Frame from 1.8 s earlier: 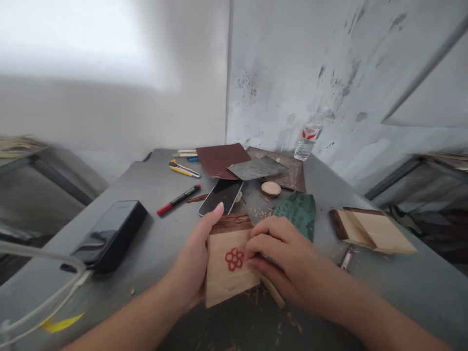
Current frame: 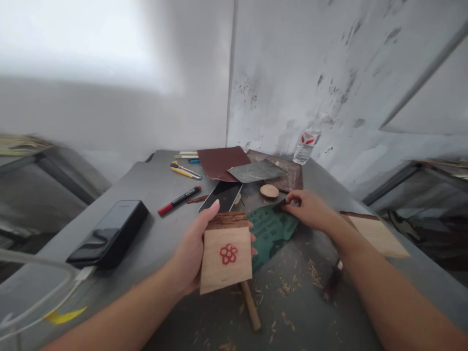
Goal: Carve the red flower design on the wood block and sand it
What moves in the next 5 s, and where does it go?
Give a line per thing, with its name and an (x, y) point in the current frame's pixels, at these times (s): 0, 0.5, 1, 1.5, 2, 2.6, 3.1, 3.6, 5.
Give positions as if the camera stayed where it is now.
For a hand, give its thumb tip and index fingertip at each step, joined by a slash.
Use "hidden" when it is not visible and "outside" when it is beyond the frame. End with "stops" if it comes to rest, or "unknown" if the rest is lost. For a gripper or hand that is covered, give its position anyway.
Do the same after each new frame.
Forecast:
wood block with red flower design: (227, 253) (227, 254) (227, 251) (230, 256) (225, 256) (223, 258) (225, 263) (227, 268) hidden
green-backed brown sandpaper: (272, 232) (275, 206) (321, 203) (278, 246) (271, 268) (267, 280) (271, 287) (273, 273) (286, 235)
left hand: (223, 202)/(250, 222) (222, 203)/(249, 226) (220, 204)/(243, 218) (221, 208)/(244, 217) (216, 209)/(240, 210) (215, 213)/(234, 212) (221, 213)/(237, 215) (224, 217)/(237, 222) unknown
right hand: (282, 201)/(281, 195) (298, 176)/(298, 176) (343, 181)/(327, 189) (247, 237)/(250, 233) (244, 250)/(252, 255) (241, 256)/(254, 266) (241, 265)/(256, 272) (245, 249)/(257, 258) (239, 269)/(242, 282)

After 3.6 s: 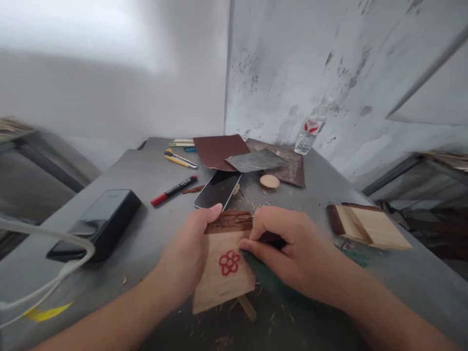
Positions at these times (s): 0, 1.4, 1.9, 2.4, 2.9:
wood block with red flower design: (227, 261) hidden hidden hidden (221, 250)
green-backed brown sandpaper: (282, 273) (301, 229) (289, 236) (267, 266) (273, 232)
right hand: (246, 241)/(260, 252) (240, 263)/(243, 276) (235, 269)/(238, 288) (240, 267)/(248, 284) (265, 226)/(257, 211)

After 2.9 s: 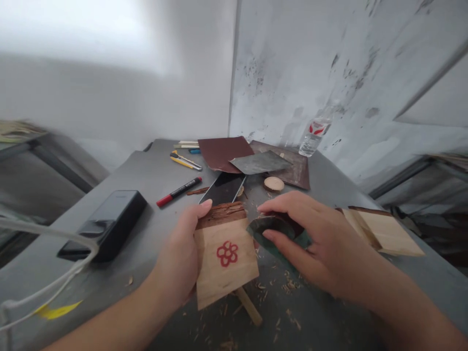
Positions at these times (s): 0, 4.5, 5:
wood block with red flower design: (226, 253) (234, 278) hidden
green-backed brown sandpaper: (279, 236) (280, 307) (275, 314)
left hand: (214, 208)/(234, 207) (236, 221)/(240, 239) unknown
right hand: (271, 230)/(263, 215) (254, 266)/(270, 282) (253, 265)/(271, 284)

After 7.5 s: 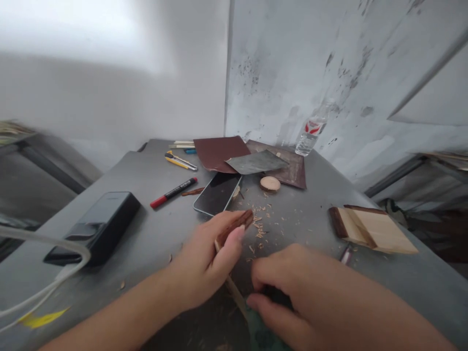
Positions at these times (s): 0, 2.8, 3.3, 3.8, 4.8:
wood block with red flower design: (234, 228) (228, 278) (217, 264) (221, 269) (228, 281)
green-backed brown sandpaper: (267, 327) (269, 308) (265, 313) (269, 314) (306, 286)
left hand: (246, 220)/(253, 212) (224, 215)/(242, 225) (223, 221)/(233, 224) unknown
right hand: (256, 296)/(275, 312) (252, 252)/(266, 276) (248, 255)/(263, 278) (249, 258)/(264, 279) (286, 207)/(303, 231)

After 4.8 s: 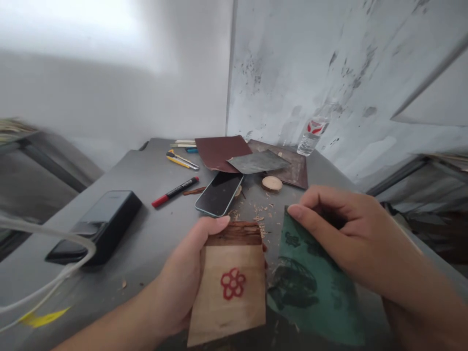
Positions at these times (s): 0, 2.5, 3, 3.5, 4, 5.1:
wood block with red flower design: (231, 282) (215, 243) (220, 248) (227, 260) (215, 256) (221, 265)
green-backed brown sandpaper: (311, 288) (290, 258) (278, 248) (263, 241) (266, 265) (274, 248)
left hand: (233, 220)/(259, 233) (203, 198)/(232, 205) (210, 201)/(234, 215) (217, 211)/(241, 214) (212, 215)/(220, 214) (213, 206)/(231, 211)
right hand: (289, 207)/(306, 231) (279, 213)/(260, 204) (262, 218)/(254, 221) (250, 236)/(253, 241) (249, 250)/(255, 261) (260, 242)/(261, 251)

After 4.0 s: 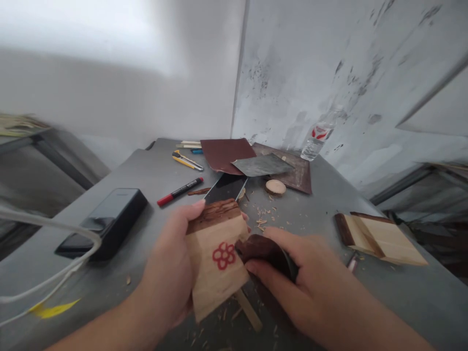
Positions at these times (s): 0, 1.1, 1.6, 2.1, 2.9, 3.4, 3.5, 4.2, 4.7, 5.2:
wood block with red flower design: (220, 256) (226, 266) (231, 274) (234, 284) (238, 284) (227, 265) (226, 263) (217, 251) (215, 251) (225, 262)
green-backed brown sandpaper: (271, 268) (279, 252) (271, 271) (277, 277) (291, 246) (272, 268) (271, 273) (266, 285) (263, 288) (270, 279)
left hand: (218, 217)/(225, 216) (220, 208)/(236, 213) (233, 220)/(254, 228) (239, 226)/(264, 237) (237, 224)/(264, 238) (222, 217)/(240, 214) (219, 216)/(242, 214) (207, 208)/(221, 199) (203, 212)/(206, 194) (221, 211)/(230, 211)
right hand: (254, 252)/(259, 264) (265, 245)/(266, 254) (257, 263)/(251, 272) (258, 271)/(233, 267) (272, 239)/(273, 243) (259, 251)/(252, 256) (258, 253)/(250, 260) (253, 263)/(240, 261) (248, 268)/(234, 266) (255, 249)/(250, 256)

